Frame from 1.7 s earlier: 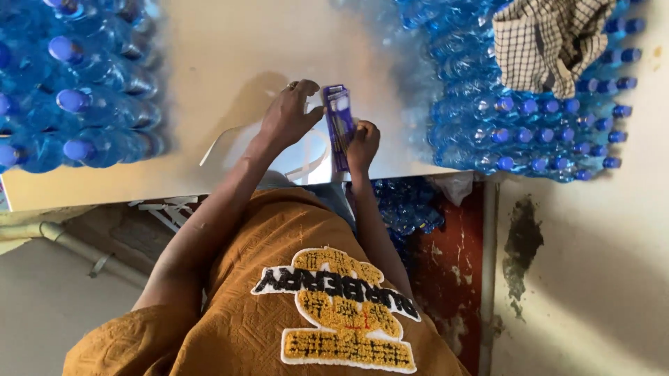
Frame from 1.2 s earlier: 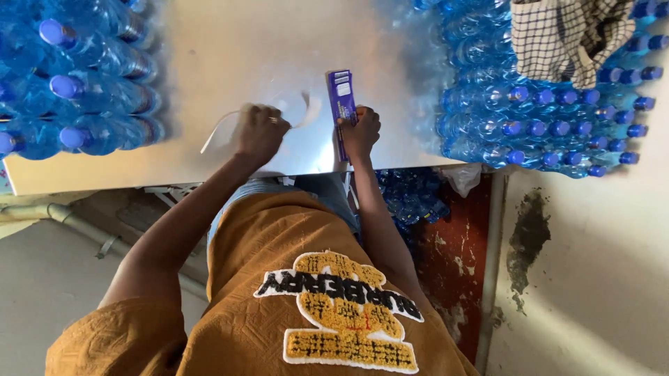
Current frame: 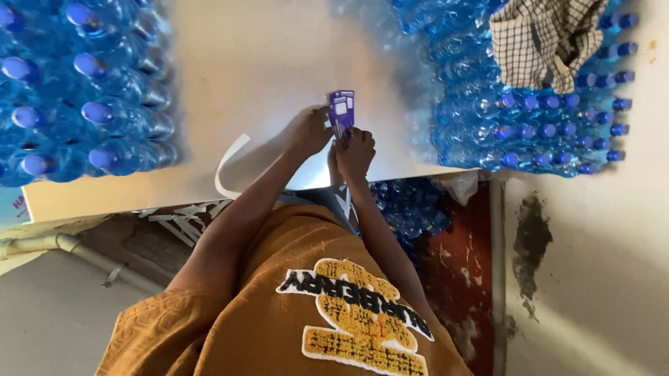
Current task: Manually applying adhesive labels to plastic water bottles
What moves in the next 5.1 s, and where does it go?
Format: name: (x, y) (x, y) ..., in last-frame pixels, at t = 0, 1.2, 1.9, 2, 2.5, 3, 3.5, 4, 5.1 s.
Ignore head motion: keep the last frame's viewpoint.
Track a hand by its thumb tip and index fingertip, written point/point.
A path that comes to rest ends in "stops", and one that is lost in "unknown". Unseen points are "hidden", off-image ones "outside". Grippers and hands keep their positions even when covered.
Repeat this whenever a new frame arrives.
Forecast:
stack of purple labels: (342, 117) (344, 117) (341, 127) (345, 128) (354, 137) stops
purple adhesive label: hidden hidden (354, 125) (358, 123) (376, 134) (392, 126) (306, 55) (378, 140) (409, 158)
left hand: (334, 127)/(329, 110) (342, 116)/(334, 107) (340, 127)/(341, 115) (339, 125)/(340, 112) (378, 108)/(380, 108) (384, 122)/(387, 122) (296, 30)/(297, 26) (386, 148)/(382, 130) (440, 16)/outside
right hand: (336, 138)/(350, 129) (342, 140)/(349, 147) (349, 135)/(362, 131) (359, 134)/(363, 132) (373, 141)/(367, 135) (396, 129)/(393, 115) (342, 202)/(341, 191) (382, 143)/(383, 138) (426, 192)/(442, 189)

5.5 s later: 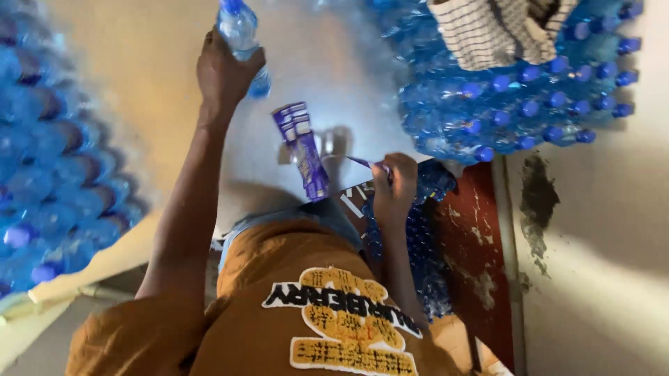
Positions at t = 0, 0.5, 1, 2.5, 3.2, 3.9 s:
purple adhesive label: (353, 161) (243, 149) (230, 178) (226, 182) (209, 180) (188, 175)
blue plastic water bottle: (243, 44) (237, 140) (232, 146) (233, 154) (209, 152) (211, 132)
left hand: (263, 55)/(232, 37) (264, 171)/(225, 145) (223, 174)/(217, 183) (202, 171)/(204, 176) (202, 173)/(210, 179) (155, 178)/(170, 154)
right hand: (376, 166)/(378, 167) (277, 147)/(284, 146) (264, 163)/(263, 168) (250, 164)/(248, 171) (212, 181)/(206, 158) (204, 115)/(176, 108)

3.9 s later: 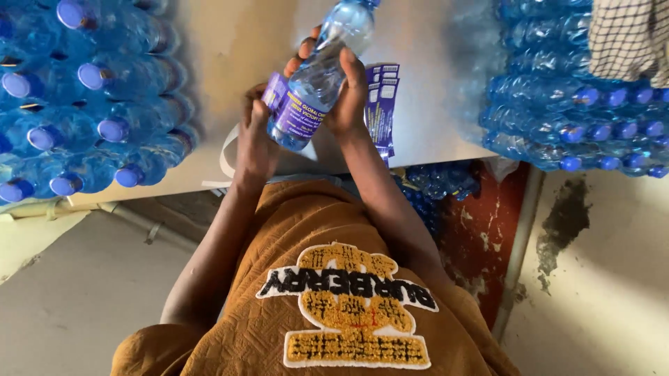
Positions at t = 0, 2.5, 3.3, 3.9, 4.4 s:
purple adhesive label: hidden hidden hidden (403, 142) (318, 72)
right hand: (346, 55)/(313, 39) (379, 100)/(401, 98) (394, 112)/(392, 96) (426, 130)/(416, 120) (383, 130)/(387, 121)

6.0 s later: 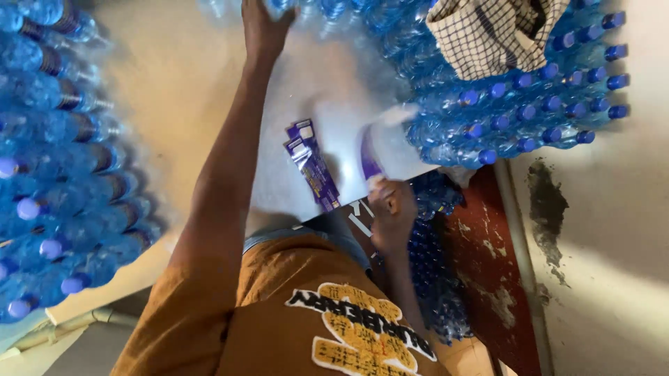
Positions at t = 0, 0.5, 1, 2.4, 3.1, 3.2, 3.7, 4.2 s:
purple adhesive label: (369, 151) (327, 134) (229, 155) (229, 164) (231, 166) (229, 167) (220, 169) (213, 166)
blue plastic water bottle: (280, 7) (240, 89) (226, 129) (229, 131) (230, 138) (227, 138) (213, 144) (212, 135)
left hand: (298, 23)/outside (260, 83)/(234, 84) (244, 173)/(231, 162) (214, 161)/(211, 166) (209, 158)/(211, 163) (204, 156)/(207, 162) (210, 165)/(217, 165) (193, 152)/(189, 153)
right hand: (378, 192)/(379, 187) (339, 159)/(352, 143) (262, 159)/(267, 158) (257, 145)/(260, 153) (254, 152)/(256, 156) (248, 152)/(249, 156) (227, 140)/(217, 146) (198, 121)/(205, 120)

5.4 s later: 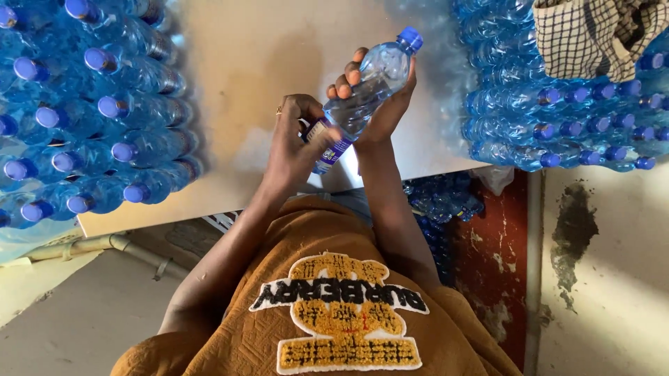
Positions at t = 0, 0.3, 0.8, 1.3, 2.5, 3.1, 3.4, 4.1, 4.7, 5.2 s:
stack of purple labels: (358, 101) (358, 101) (358, 101) (355, 124) (367, 134) stops
purple adhesive label: (325, 145) (305, 126) hidden hidden hidden hidden hidden hidden hidden hidden
blue plastic water bottle: (361, 99) (339, 82) outside hidden hidden hidden hidden hidden hidden hidden
purple adhesive label: hidden hidden hidden hidden (383, 123) (373, 106) (367, 101) (358, 99) (408, 86) (533, 42)
curled white backing strip: hidden hidden hidden hidden hidden hidden hidden hidden (299, 87) (242, 190)
left hand: (339, 131)/(319, 117) (320, 128)/(305, 90) (217, 8)/outside outside (381, 113)/(395, 110) (366, 101)/(366, 102) (348, 103)/(346, 93) (343, 82)/(341, 69) (251, 68)/(255, 75) (298, 102)/(278, 75)
right hand: (410, 62)/(359, 59) (380, 63)/(338, 53) (327, 94)/(338, 79) (350, 125)/(373, 122) (387, 125)/(375, 127) (386, 103)/(370, 97) (361, 105)/(365, 95) (378, 113)/(371, 101) (453, 100)/(464, 102) (475, 115)/(471, 109)

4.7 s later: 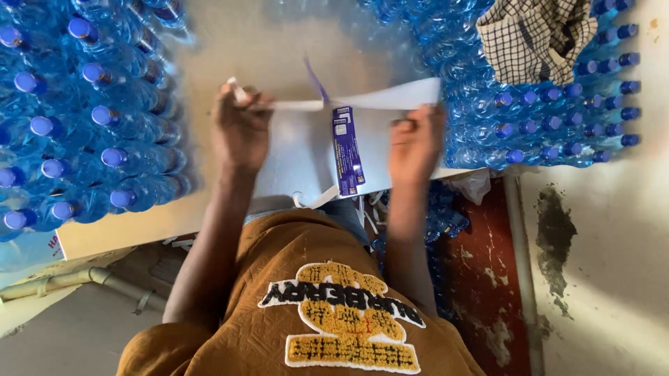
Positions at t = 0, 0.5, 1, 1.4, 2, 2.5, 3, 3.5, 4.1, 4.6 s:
purple adhesive label: (376, 98) (477, 59) (357, 122) (310, 115) (278, 133) (277, 134) (277, 134) (277, 138) (269, 139) (259, 142)
blue plastic water bottle: hidden hidden (284, 18) (281, 102) (277, 92) (277, 92) (277, 92) (277, 92) (269, 100) (252, 106)
curled white backing strip: (280, 104) (227, 208) stops
left hand: (236, 88)/(240, 94) (281, 126)/(263, 103) (299, 20)/(281, 12) (293, 104)/(272, 110) (262, 133)/(258, 132) (262, 135)/(257, 136) (261, 135)/(255, 136) (261, 141)/(255, 141) (250, 136)/(249, 139) (243, 145)/(248, 145)
right hand: (416, 109)/(426, 110) (438, 123)/(435, 119) (389, 140)/(391, 146) (344, 107)/(347, 114) (309, 116)/(309, 129) (309, 114)/(306, 126) (308, 115)/(306, 127) (310, 120)/(308, 131) (292, 121)/(290, 126) (270, 115)/(268, 125)

